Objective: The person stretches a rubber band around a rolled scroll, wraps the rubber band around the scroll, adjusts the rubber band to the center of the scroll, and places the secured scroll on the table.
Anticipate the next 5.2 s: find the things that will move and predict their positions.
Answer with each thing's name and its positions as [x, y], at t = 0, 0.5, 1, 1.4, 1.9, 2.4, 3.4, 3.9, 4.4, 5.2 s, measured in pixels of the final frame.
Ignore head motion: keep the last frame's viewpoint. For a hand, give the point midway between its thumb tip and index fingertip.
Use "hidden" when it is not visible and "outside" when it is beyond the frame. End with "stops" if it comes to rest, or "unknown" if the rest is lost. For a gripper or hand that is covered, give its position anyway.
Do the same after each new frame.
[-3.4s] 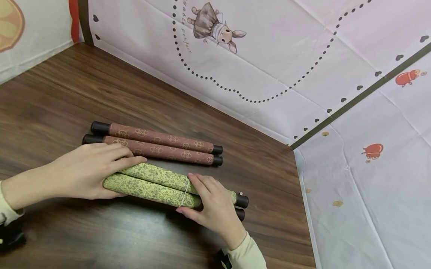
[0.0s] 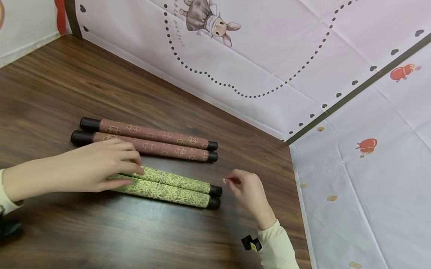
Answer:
white rubber band: [225, 180] [163, 183] [174, 191] [155, 184] [161, 185] [157, 185] [167, 183] [171, 181] [161, 192] [162, 193]
left hand: [135, 179] [155, 184] [132, 187] [147, 186] [140, 186] [142, 187] [141, 192] [142, 188] [142, 197] [146, 195]
right hand: [217, 180] [158, 181] [164, 191] [148, 185] [166, 185] [152, 188] [165, 179] [167, 178] [158, 191] [152, 191]

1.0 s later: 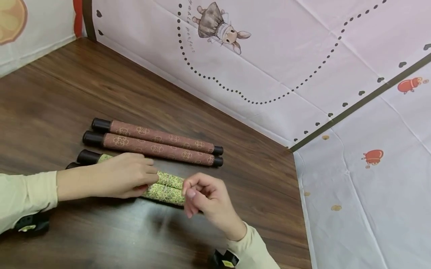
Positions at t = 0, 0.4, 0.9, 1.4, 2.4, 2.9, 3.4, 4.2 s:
white rubber band: [184, 194] [165, 186] [171, 186] [168, 187] [177, 186] [181, 183] [171, 194] [173, 194]
left hand: [142, 187] [157, 187] [151, 187] [154, 188] [151, 193] [153, 189] [153, 198] [157, 196]
right hand: [174, 192] [158, 186] [175, 187] [162, 189] [175, 181] [177, 180] [167, 192] [161, 193]

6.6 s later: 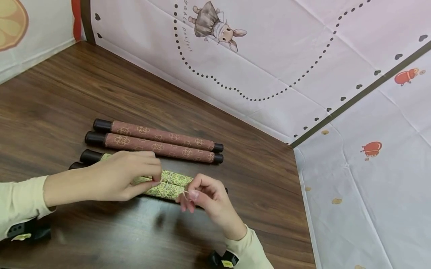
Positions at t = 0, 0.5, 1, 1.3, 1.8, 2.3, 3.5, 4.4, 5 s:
reddish-brown patterned scroll: [158, 143] [158, 143] [158, 143] [158, 143] [158, 143] [158, 143] [161, 141] [152, 133] [155, 154]
white rubber band: [185, 194] [190, 185] [176, 199] [169, 205] [173, 198] [142, 218] [181, 200] [215, 178] [226, 179]
left hand: [149, 186] [150, 186] [150, 189] [156, 190] [153, 222] [151, 193] [158, 142] [150, 139] [147, 152]
right hand: [180, 196] [197, 191] [166, 205] [150, 213] [161, 184] [126, 239] [166, 204] [198, 178] [212, 162]

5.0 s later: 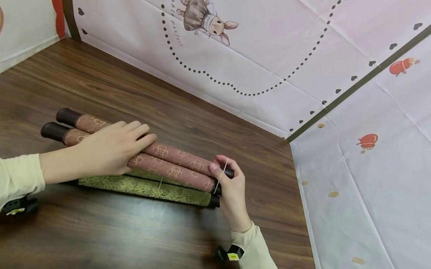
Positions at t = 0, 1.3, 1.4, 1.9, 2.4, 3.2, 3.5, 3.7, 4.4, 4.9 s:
reddish-brown patterned scroll: [145, 154] [129, 174] [129, 171] [126, 167] [118, 158] [119, 164] [117, 164] [120, 165] [122, 174] [116, 170]
white rubber band: [220, 178] [195, 209] [197, 203] [195, 194] [204, 181] [206, 199] [199, 203] [196, 208] [202, 208] [201, 202]
left hand: [136, 152] [119, 171] [119, 170] [118, 162] [115, 155] [117, 162] [115, 163] [116, 167] [116, 170] [114, 165]
right hand: [205, 160] [203, 181] [202, 176] [176, 188] [187, 176] [192, 180] [199, 188] [188, 205] [197, 180] [184, 171]

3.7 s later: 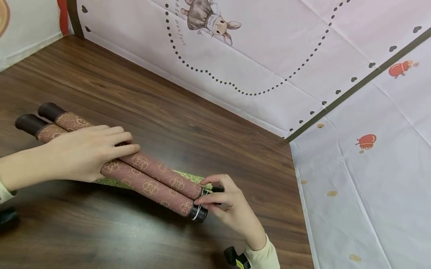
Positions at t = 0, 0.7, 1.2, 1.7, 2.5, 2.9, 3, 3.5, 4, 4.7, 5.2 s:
reddish-brown patterned scroll: [125, 162] [127, 172] [122, 167] [125, 165] [122, 162] [122, 158] [122, 159] [123, 153] [127, 148] [134, 165] [147, 166]
white rubber band: [199, 205] [205, 205] [204, 200] [201, 195] [198, 190] [203, 171] [204, 171] [203, 165] [205, 157] [195, 198] [206, 187]
left hand: [121, 164] [121, 167] [119, 162] [120, 159] [125, 159] [127, 157] [128, 157] [125, 153] [126, 146] [136, 165] [118, 154]
right hand: [192, 202] [200, 178] [188, 169] [179, 173] [188, 178] [198, 180] [199, 179] [197, 181] [186, 183] [174, 185] [193, 187]

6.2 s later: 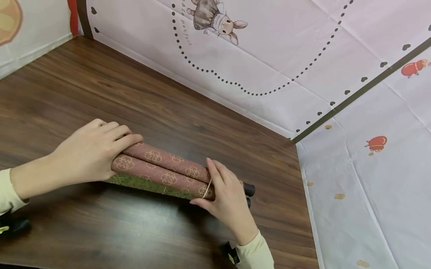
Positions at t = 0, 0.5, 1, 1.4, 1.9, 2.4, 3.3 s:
white rubber band: [208, 188] [199, 180] [198, 180] [193, 182] [192, 183] [192, 184] hidden
right hand: [190, 181] [187, 178] [185, 179] [180, 180] [178, 179] [182, 180] unknown

